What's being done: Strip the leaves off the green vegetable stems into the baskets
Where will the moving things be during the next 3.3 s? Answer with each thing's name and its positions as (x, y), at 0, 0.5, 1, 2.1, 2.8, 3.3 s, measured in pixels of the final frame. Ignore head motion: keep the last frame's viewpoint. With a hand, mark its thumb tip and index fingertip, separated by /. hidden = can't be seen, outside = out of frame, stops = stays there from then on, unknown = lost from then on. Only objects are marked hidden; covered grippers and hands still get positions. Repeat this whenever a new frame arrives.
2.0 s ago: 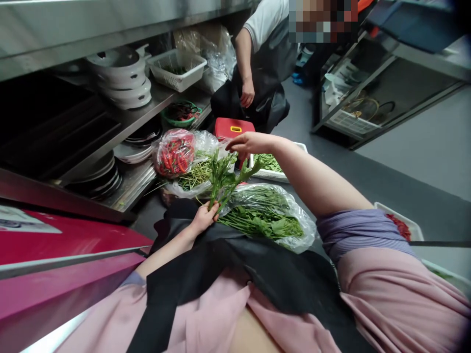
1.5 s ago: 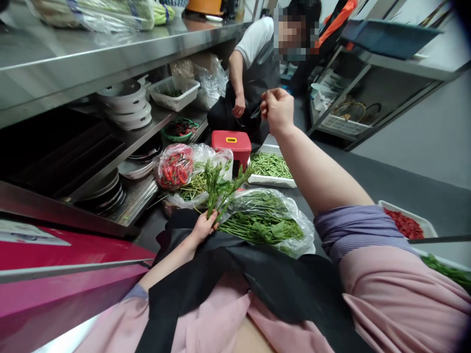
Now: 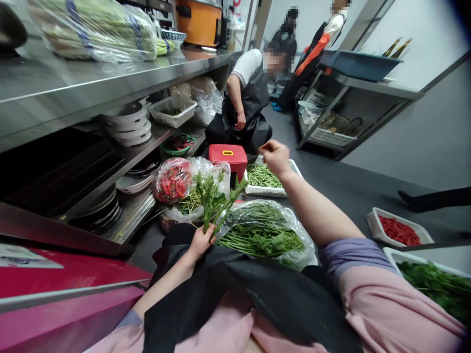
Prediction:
bunch of leafy green stems: (214, 204) (211, 203) (250, 211) (264, 228) (261, 226) (264, 235)
left hand: (215, 223)/(214, 228) (212, 218)/(212, 225) (250, 238)/(245, 238) (269, 192)/(263, 200) (264, 182)/(255, 189) (277, 191)/(262, 196)
right hand: (260, 150)/(259, 151) (206, 154)/(199, 138) (244, 222)/(237, 219) (277, 233)/(266, 226) (279, 253)/(273, 248) (299, 249)/(295, 254)

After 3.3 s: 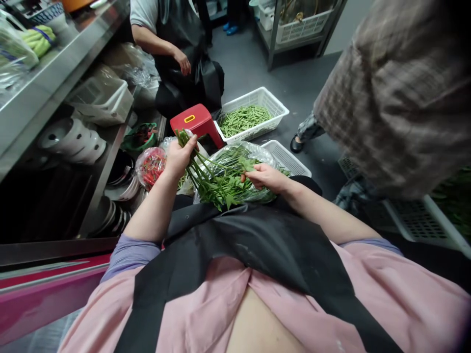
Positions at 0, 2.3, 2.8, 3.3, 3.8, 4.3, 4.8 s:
bunch of leafy green stems: (208, 178) (221, 162) (231, 156) (229, 161) (222, 179) (213, 186) (210, 169)
small white perforated basket: (286, 163) hidden (275, 162) (285, 159) (274, 160) stops
left hand: (198, 136)/(194, 147) (220, 136)/(213, 145) (229, 128)/(224, 138) (231, 130)/(220, 141) (237, 146)/(228, 157) (225, 153)/(220, 160) (195, 126)/(192, 135)

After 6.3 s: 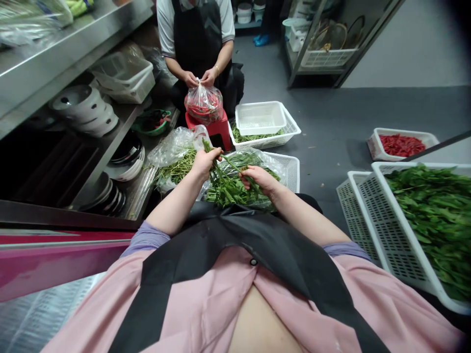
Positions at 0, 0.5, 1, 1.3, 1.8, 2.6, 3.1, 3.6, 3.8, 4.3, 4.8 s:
bunch of leafy green stems: (221, 179) (220, 182) (221, 181) (223, 181) (228, 179) (223, 174) (224, 175) (218, 175) (217, 174) (211, 178) (204, 179)
left hand: (223, 148)/(222, 153) (228, 150)/(226, 156) (234, 153)/(234, 157) (237, 156)/(236, 160) (240, 149)/(237, 154) (218, 130)/(219, 138) (222, 134)/(221, 142) (212, 131)/(212, 140) (210, 131)/(210, 139) (198, 138)/(199, 147) (189, 147)/(191, 153)
right hand: (238, 174)/(240, 176) (251, 157)/(257, 161) (257, 139)/(265, 144) (236, 166)/(234, 166) (241, 151)/(245, 154) (230, 168)/(229, 167) (233, 166)/(234, 169) (238, 176)/(240, 174) (238, 173)/(241, 171) (245, 152)/(248, 153) (205, 140)/(204, 127)

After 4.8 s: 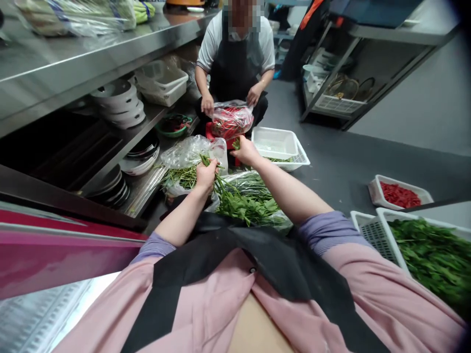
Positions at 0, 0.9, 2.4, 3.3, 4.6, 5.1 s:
bunch of leafy green stems: (224, 190) (242, 195) (250, 191) (248, 187) (248, 190) (242, 188)
right hand: (231, 153)/(233, 141) (257, 184)/(256, 187) (260, 185)/(261, 187) (265, 201)/(261, 201) (257, 199)/(268, 203) (248, 207)/(250, 204)

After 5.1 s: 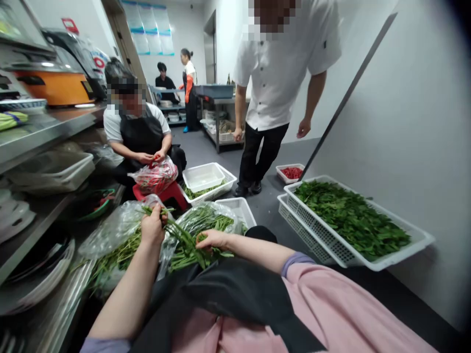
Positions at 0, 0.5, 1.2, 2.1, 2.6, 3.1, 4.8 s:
bunch of leafy green stems: (181, 235) (179, 236) (187, 239) (190, 240) (196, 247) (191, 238) (180, 238)
left hand: (163, 199)/(161, 208) (157, 206)/(157, 216) (171, 204)/(171, 213) (177, 209)/(177, 219) (188, 216)/(189, 226) (172, 207)/(172, 217) (159, 202)/(161, 212)
right hand: (196, 249)/(198, 244) (206, 230)/(206, 231) (194, 237)/(194, 237) (206, 211)/(209, 212) (192, 238)/(194, 238) (208, 214)/(210, 218) (213, 218)/(215, 221)

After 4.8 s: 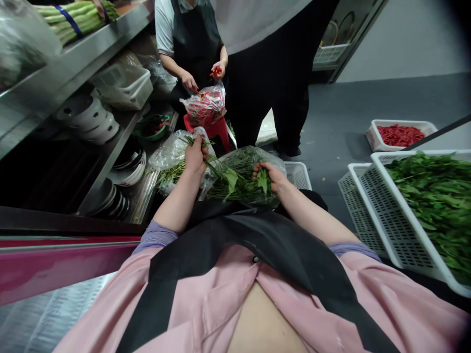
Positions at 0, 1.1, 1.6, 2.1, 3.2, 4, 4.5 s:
bunch of leafy green stems: (219, 174) (231, 178) (236, 178) (224, 169) (230, 183) (230, 185) (225, 182)
left hand: (202, 131)/(203, 143) (223, 142)/(221, 151) (231, 144)/(228, 154) (212, 125)/(211, 138) (213, 145)/(214, 151) unknown
right hand: (256, 163)/(257, 167) (246, 164)/(248, 167) (238, 169)/(240, 172) (267, 153)/(268, 153) (241, 180)/(241, 180) (245, 176)/(247, 176) unknown

